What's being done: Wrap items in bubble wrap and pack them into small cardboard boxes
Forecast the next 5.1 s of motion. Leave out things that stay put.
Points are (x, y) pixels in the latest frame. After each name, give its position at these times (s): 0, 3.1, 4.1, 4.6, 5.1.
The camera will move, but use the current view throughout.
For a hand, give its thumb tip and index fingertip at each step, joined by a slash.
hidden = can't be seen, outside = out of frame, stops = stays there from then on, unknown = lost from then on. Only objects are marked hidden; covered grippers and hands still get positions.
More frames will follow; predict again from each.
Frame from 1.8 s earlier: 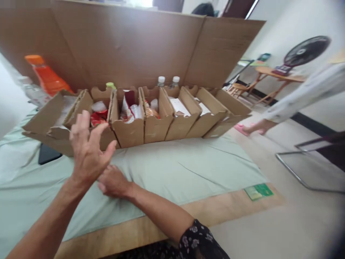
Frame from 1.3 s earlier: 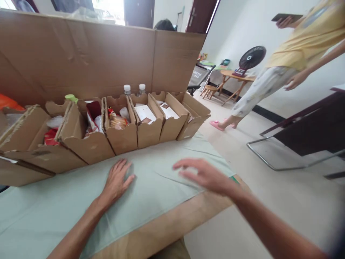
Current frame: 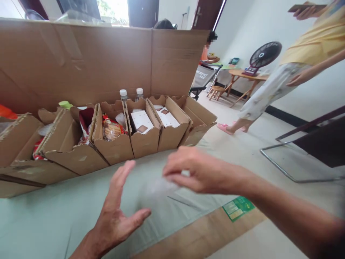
bunch of bubble wrap pieces: (161, 189) (130, 190) (121, 199) (121, 198) (115, 200)
left hand: (144, 200)/(136, 170) (130, 192)/(135, 190) (115, 210)/(124, 191) (115, 208)/(121, 200) (110, 209)/(115, 197)
right hand: (172, 177)/(169, 185) (169, 56)/(168, 67) (132, 108)/(135, 105) unknown

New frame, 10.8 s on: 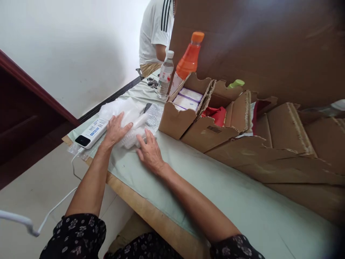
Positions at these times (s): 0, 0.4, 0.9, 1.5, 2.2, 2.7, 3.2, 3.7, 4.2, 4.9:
long bubble wrap strip: (134, 137) (135, 135) (135, 141) (135, 141) (135, 141) (135, 141) (135, 141) (184, 167) (225, 226) (216, 220)
left hand: (131, 122)/(122, 111) (134, 122)/(126, 110) (125, 112)/(120, 110) (192, 203)/(188, 186) (190, 203)/(188, 187) (193, 204)/(193, 191) (165, 192)/(169, 185) (155, 187)/(145, 165) (183, 200)/(177, 180) (202, 221)/(206, 202)
right hand: (139, 148)/(135, 135) (144, 150)/(141, 136) (159, 168)/(155, 160) outside outside outside (157, 152)/(145, 147) (233, 188)/(229, 189) outside outside/(269, 249)

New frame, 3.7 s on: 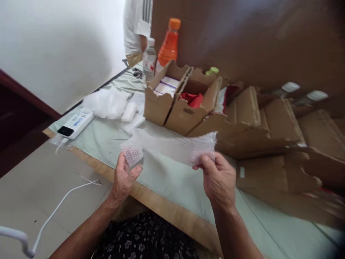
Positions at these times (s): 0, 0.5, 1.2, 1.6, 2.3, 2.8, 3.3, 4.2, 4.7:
long bubble wrap strip: (167, 147) (202, 193) (196, 191) (200, 194) (188, 185) (178, 177) (190, 187) (184, 193) (196, 198)
left hand: (140, 164)/(131, 148) (165, 174)/(161, 159) (183, 191)/(187, 177) (190, 198)/(194, 183) (181, 180)/(177, 166) (165, 170)/(164, 158) (171, 174)/(175, 160) (165, 189)/(166, 174) (190, 177)/(201, 172)
right hand: (201, 155)/(199, 158) (261, 240)/(256, 236) (232, 219)/(234, 205) (253, 229)/(251, 228) (219, 206)/(211, 197) (216, 201)/(210, 195) (213, 203)/(218, 195) (211, 206)/(216, 191) (207, 232)/(218, 211)

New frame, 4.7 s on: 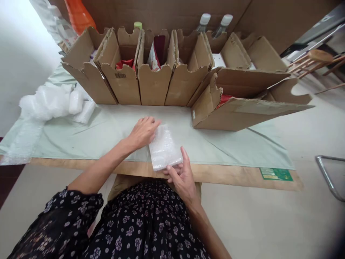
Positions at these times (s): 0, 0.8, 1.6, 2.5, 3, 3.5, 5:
cardboard box with red snack packets: (245, 101) (245, 101) (245, 101) (245, 101) (245, 101) (245, 109) (232, 115)
long bubble wrap strip: (165, 148) (162, 147) (162, 147) (179, 163) (291, 126) (271, 97) (252, 111)
left hand: (150, 133)/(159, 125) (152, 157)/(156, 152) (152, 150)/(154, 145) (174, 163)/(176, 159) (228, 132)/(246, 103) (223, 110)/(238, 110) unknown
right hand: (168, 163)/(180, 148) (171, 156)/(168, 151) (170, 155)/(168, 148) (186, 173)/(185, 144) (302, 130)/(300, 118) (281, 80)/(296, 84) (268, 117)/(269, 112)

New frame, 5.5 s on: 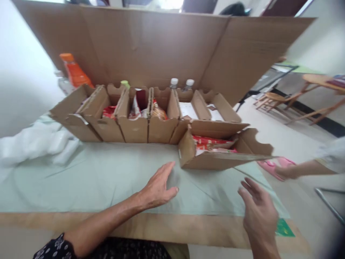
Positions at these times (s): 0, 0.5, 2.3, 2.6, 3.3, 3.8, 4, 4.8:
cardboard box with red snack packets: (221, 147) (221, 147) (232, 167) (259, 159) (254, 134) (260, 123) stops
cardboard box with white carton: (220, 109) (220, 109) (220, 109) (220, 109) (220, 109) (220, 109) (215, 119) (264, 206)
left hand: (176, 189)/(174, 162) (110, 192)/(120, 179) (211, 220)/(189, 168) (252, 242)/(253, 195) (187, 197)/(193, 185) (187, 195)/(193, 182) (185, 193)/(190, 172) (210, 192)/(205, 163)
right hand: (238, 184)/(245, 178) (179, 190)/(180, 187) (287, 175)/(265, 153) (316, 165)/(273, 143) (246, 151)/(245, 143) (245, 139)/(246, 130) (219, 130)/(215, 127) (267, 251)/(282, 235)

